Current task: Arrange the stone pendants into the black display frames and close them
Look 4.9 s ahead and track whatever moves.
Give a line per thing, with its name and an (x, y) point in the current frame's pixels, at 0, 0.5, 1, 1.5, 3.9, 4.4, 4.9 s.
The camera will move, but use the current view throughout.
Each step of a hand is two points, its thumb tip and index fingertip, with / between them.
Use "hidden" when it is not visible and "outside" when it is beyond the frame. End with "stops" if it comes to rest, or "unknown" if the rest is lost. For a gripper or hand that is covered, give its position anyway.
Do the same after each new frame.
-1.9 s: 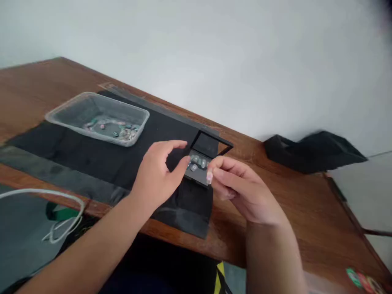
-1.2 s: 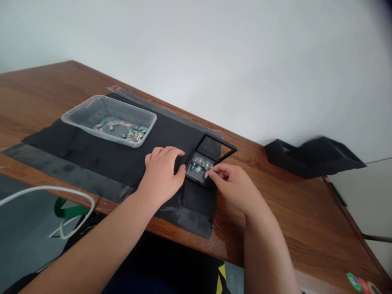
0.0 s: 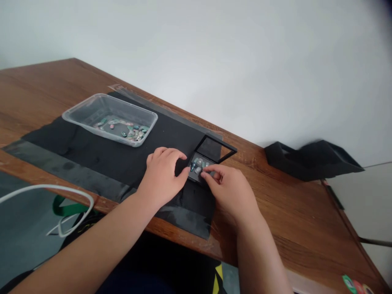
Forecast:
left hand: (186, 166)/(186, 160) (186, 167)/(187, 162) (186, 167)/(186, 161) (187, 168)/(187, 163) (128, 131)/(126, 123) (139, 125)/(130, 121) (143, 126)/(130, 124)
right hand: (205, 174)/(201, 173) (207, 172)/(207, 182) (204, 179)/(210, 182) (204, 171)/(209, 184) (212, 163)/(215, 176) (209, 165)/(211, 176) (210, 165)/(212, 177)

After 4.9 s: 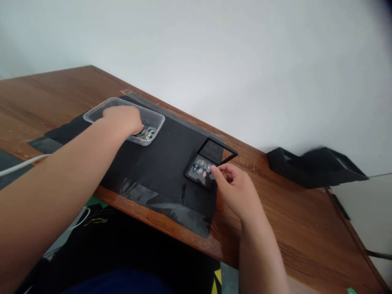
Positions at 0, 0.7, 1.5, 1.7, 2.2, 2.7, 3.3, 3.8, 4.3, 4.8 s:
green stone pendant: hidden hidden hidden (216, 181) (208, 175) (214, 168) (215, 170) (218, 170) (210, 178) (207, 179)
left hand: (150, 128)/(139, 125) (147, 128)/(140, 129) (201, 145)/(199, 153) (221, 175)/(217, 186) (214, 171)/(213, 178) (206, 171)/(203, 172) (205, 172)/(201, 175) (205, 182)/(205, 180) (196, 184)/(192, 163) (196, 187)/(195, 168)
right hand: (211, 166)/(214, 178) (210, 166)/(213, 178) (211, 168)/(218, 164) (217, 167)/(219, 162) (205, 183)/(205, 171) (211, 173)/(212, 165) (212, 174)/(212, 166) (217, 174)/(218, 171) (209, 182)/(209, 179) (207, 183)/(207, 180)

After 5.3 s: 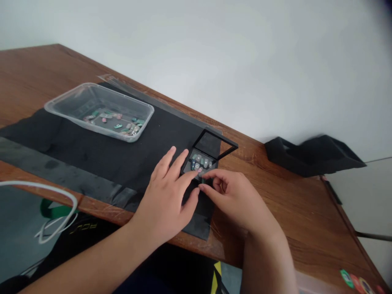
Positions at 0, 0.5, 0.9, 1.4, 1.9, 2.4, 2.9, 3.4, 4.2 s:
left hand: (193, 187)/(198, 171) (195, 191)/(201, 177) (200, 195)/(206, 177) (200, 193)/(205, 180) (199, 191)/(202, 175) (199, 191)/(202, 175) (197, 191)/(203, 178) (197, 191)/(203, 175) (198, 190)/(203, 174)

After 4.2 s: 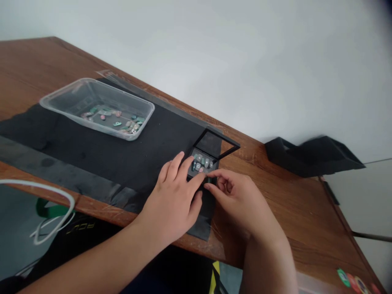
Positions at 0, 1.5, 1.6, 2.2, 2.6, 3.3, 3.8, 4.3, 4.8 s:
green stone pendant: (207, 180) (207, 181) (207, 180) (211, 175) (210, 175) (210, 174) stops
right hand: (209, 184)/(205, 179) (208, 185)/(204, 182) (208, 185)/(205, 181) (212, 178)/(212, 177) (210, 178)/(208, 175) (211, 179)/(210, 174) stops

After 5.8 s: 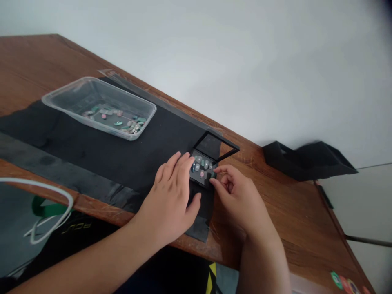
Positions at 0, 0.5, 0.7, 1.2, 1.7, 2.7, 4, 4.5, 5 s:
dark blue stone pendant: (194, 167) (194, 167) (194, 167) (194, 167) (194, 167) hidden hidden hidden (187, 161)
left hand: (193, 190)/(195, 159) (195, 191)/(198, 168) (195, 192)/(198, 173) (200, 196)/(201, 175) (197, 193)/(198, 171) (203, 198)/(204, 172) (202, 197)/(204, 175) (194, 185)/(195, 168) (189, 181)/(195, 170)
right hand: (214, 180)/(213, 175) (213, 180)/(209, 175) (212, 180)/(208, 175) (212, 180)/(208, 178) (211, 179)/(209, 180) (211, 179)/(209, 179) (210, 178)/(208, 173) (209, 176)/(202, 169) (209, 176)/(199, 170)

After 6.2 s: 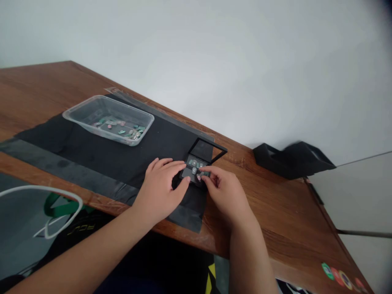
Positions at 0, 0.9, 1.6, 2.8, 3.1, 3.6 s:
left hand: (187, 176)/(187, 166) (180, 171)/(186, 162) (178, 171)/(181, 161) (189, 167)/(195, 165) (187, 168)/(192, 165) (186, 172)/(192, 170)
right hand: (205, 177)/(199, 171) (202, 180)/(200, 170) (199, 182)/(194, 180) (204, 175)/(200, 174) stops

